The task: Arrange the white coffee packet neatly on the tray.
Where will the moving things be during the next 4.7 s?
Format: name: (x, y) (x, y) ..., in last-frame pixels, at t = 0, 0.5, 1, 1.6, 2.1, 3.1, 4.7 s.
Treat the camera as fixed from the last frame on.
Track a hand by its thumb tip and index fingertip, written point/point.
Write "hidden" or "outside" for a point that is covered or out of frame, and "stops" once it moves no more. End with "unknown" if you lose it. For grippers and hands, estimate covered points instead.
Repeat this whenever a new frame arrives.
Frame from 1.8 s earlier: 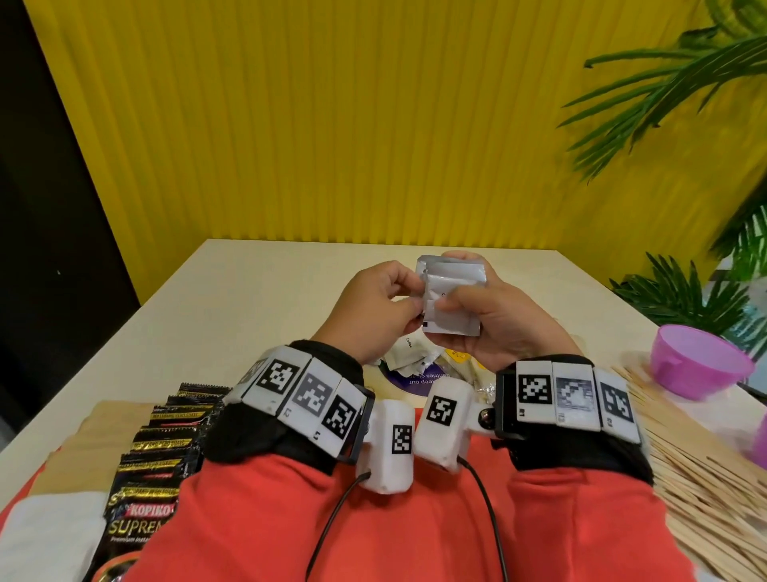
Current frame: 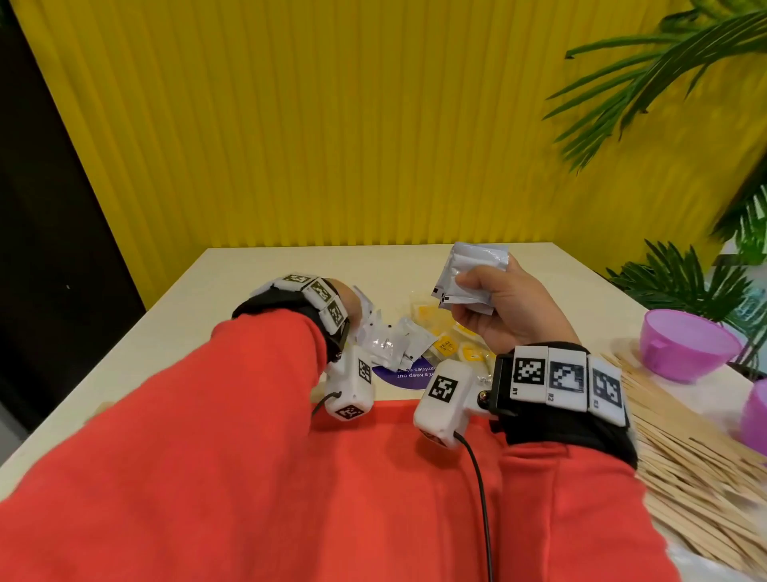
stack of white coffee packets: (472, 276) (455, 283) (436, 282) (432, 286) (457, 276) (432, 289) (475, 267)
white coffee packet: (364, 314) (383, 274) (387, 289) (376, 285) (371, 264) (400, 274) hidden
left hand: (356, 324)/(353, 318) (380, 285)/(382, 284) (393, 308)/(380, 298) (393, 284)/(372, 275) (366, 261)/(361, 270) (398, 287)/(394, 287) (397, 337)/(388, 334)
right hand: (456, 276)/(462, 252) (438, 291)/(434, 263) (423, 296)/(400, 255) (425, 309)/(406, 271) (439, 280)/(431, 256) (418, 303)/(398, 264) (463, 274)/(467, 225)

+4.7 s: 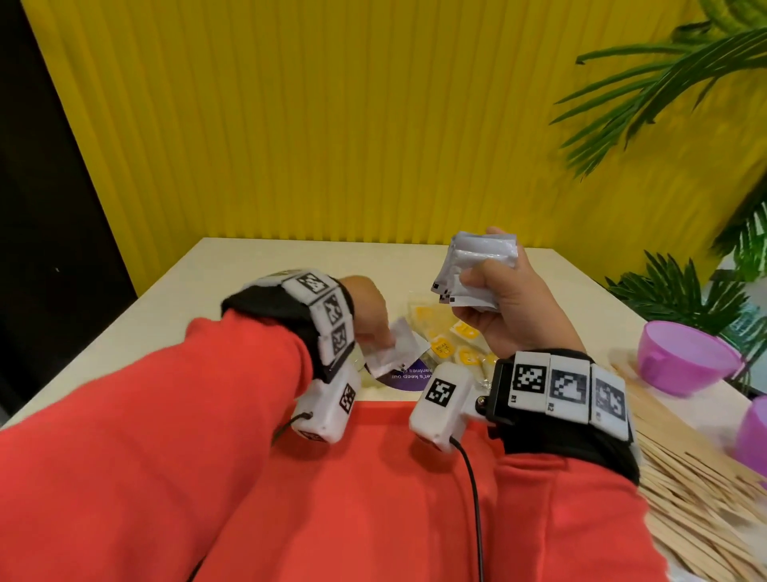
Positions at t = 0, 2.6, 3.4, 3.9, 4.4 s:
white coffee packet: (393, 350) (441, 262) hidden hidden hidden
white coffee packet: hidden hidden (367, 318) (370, 296) (373, 274)
left hand: (393, 337)/(384, 333) (440, 246)/(442, 246) (403, 283)/(402, 284) unknown
right hand: (465, 275)/(471, 225) (462, 276)/(464, 256) stops

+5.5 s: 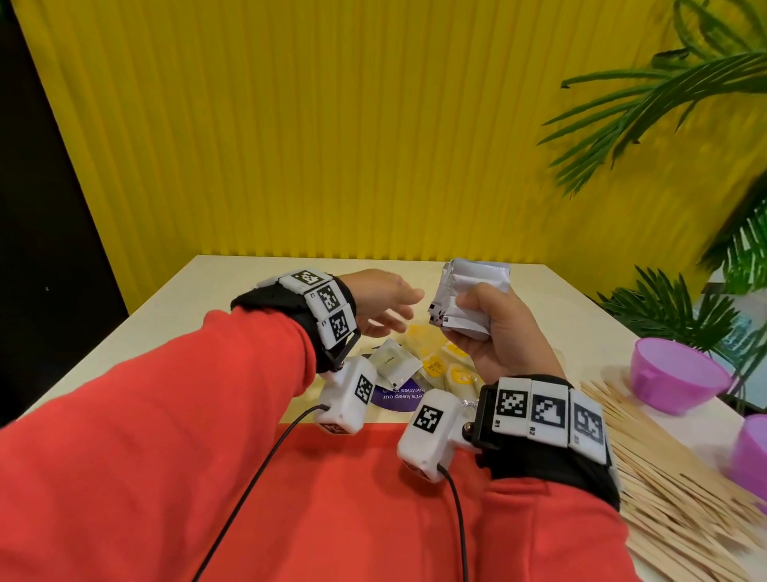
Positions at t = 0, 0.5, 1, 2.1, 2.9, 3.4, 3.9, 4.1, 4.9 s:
stack of white coffee packets: (470, 294) (474, 296) (470, 296) (455, 300) (470, 297) (467, 296) (454, 292) (449, 293) (442, 283)
white coffee packet: (395, 362) (396, 339) (397, 318) (423, 301) hidden hidden hidden hidden hidden
white coffee packet: (381, 373) (381, 373) (381, 373) hidden hidden (396, 260) (402, 283) (391, 282) hidden
right hand: (459, 304)/(452, 271) (460, 302)/(453, 267) (457, 304)/(452, 274) (443, 312)/(424, 274) (462, 305)/(457, 272) (459, 303)/(452, 274) (442, 301)/(427, 267) (439, 303)/(419, 268) (420, 304)/(404, 264)

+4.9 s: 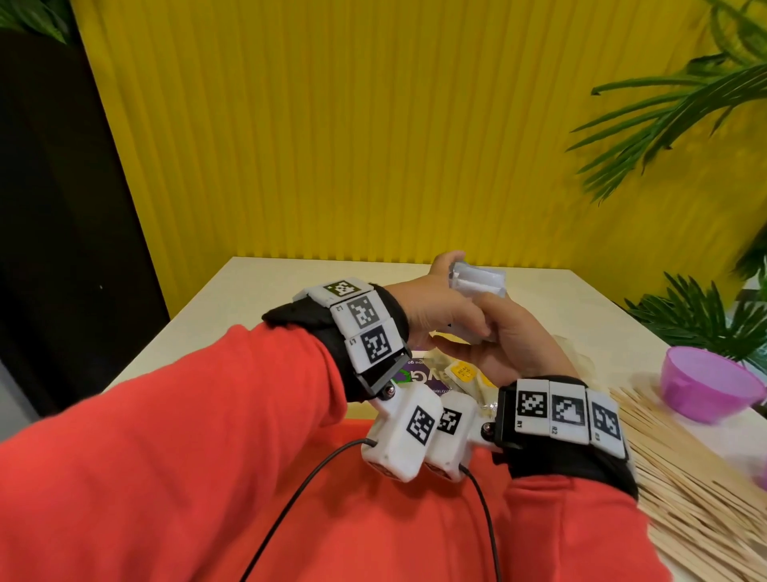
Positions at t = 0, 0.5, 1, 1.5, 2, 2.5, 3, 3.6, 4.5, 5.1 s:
stack of white coffee packets: (478, 290) (434, 268) (218, 366) outside outside outside outside outside outside outside
left hand: (482, 330)/(472, 255) (424, 285)/(450, 239) (206, 395)/(275, 348) outside outside/(156, 529) outside/(146, 537) outside/(140, 525) outside outside (64, 499)/(144, 525)
right hand: (459, 310)/(440, 272) (420, 258)/(405, 238) (193, 355)/(203, 330) outside outside/(175, 514) outside/(147, 534) outside outside outside (89, 532)/outside

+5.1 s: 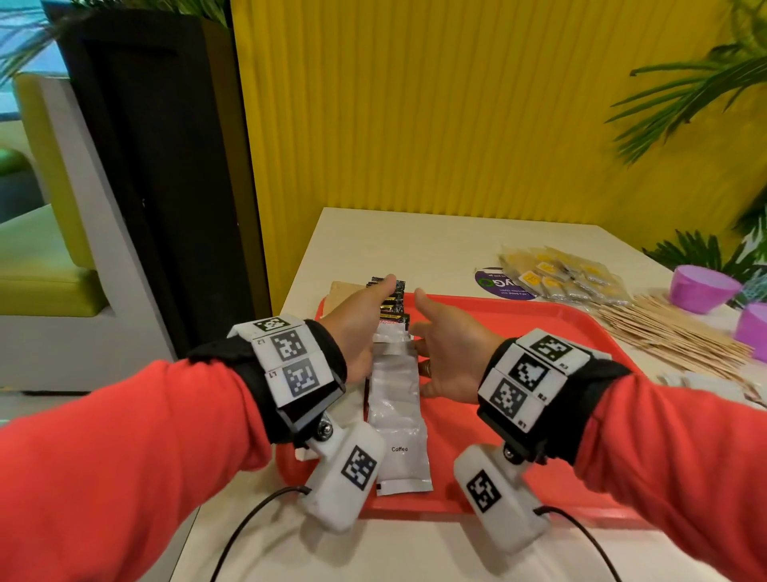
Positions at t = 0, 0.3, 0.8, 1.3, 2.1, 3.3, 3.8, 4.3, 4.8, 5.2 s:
left hand: (398, 277)/(414, 305) (385, 259)/(381, 283) (396, 262)/(401, 294) (385, 249)/(401, 287) (378, 233)/(359, 266) (366, 258)/(365, 292) (371, 287)/(392, 331) (386, 313)/(420, 355) (367, 276)/(366, 304) (382, 277)/(416, 317)
right hand: (409, 293)/(382, 330) (418, 281)/(417, 321) (415, 277)/(396, 317) (412, 264)/(390, 304) (412, 237)/(414, 273) (417, 290)/(406, 331) (415, 301)/(419, 351) (419, 329)/(395, 372) (437, 285)/(444, 329) (420, 283)/(414, 319)

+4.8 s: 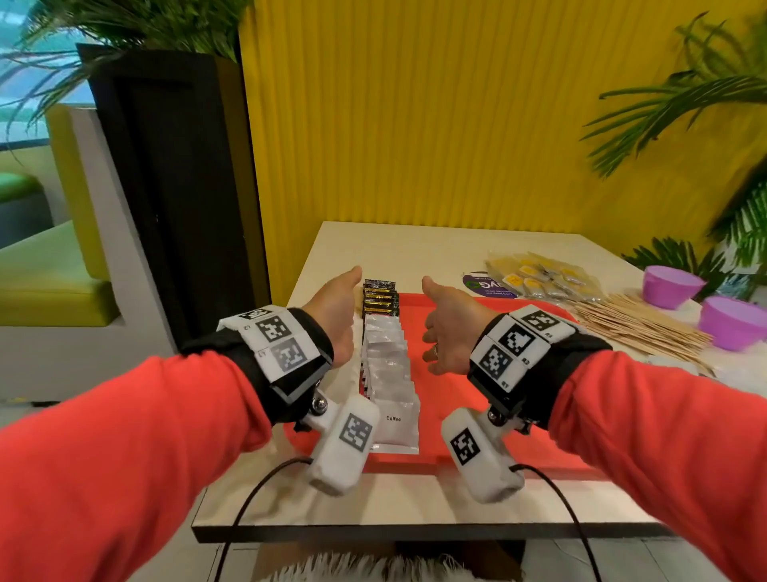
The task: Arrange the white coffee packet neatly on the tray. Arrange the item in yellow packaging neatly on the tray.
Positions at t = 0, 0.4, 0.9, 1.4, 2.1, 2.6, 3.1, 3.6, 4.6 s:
yellow tea bags in clear wrappers: (512, 276) (512, 276) (512, 276) (512, 276) (512, 276) (512, 276) (512, 276) (527, 280) (525, 250)
left hand: (361, 271)/(360, 298) (374, 273)/(404, 306) (385, 269)/(416, 303) (386, 293)/(415, 334) (390, 299)/(409, 332) (436, 254)/(438, 258) (522, 244)/(507, 249) (532, 267)/(506, 270) (522, 250)/(518, 249)
right hand: (420, 277)/(431, 319) (407, 278)/(404, 312) (397, 277)/(401, 317) (411, 312)/(386, 356) (394, 314)/(389, 345) (454, 290)/(454, 292) (545, 242)/(545, 245) (574, 239)/(571, 242) (566, 242)/(566, 245)

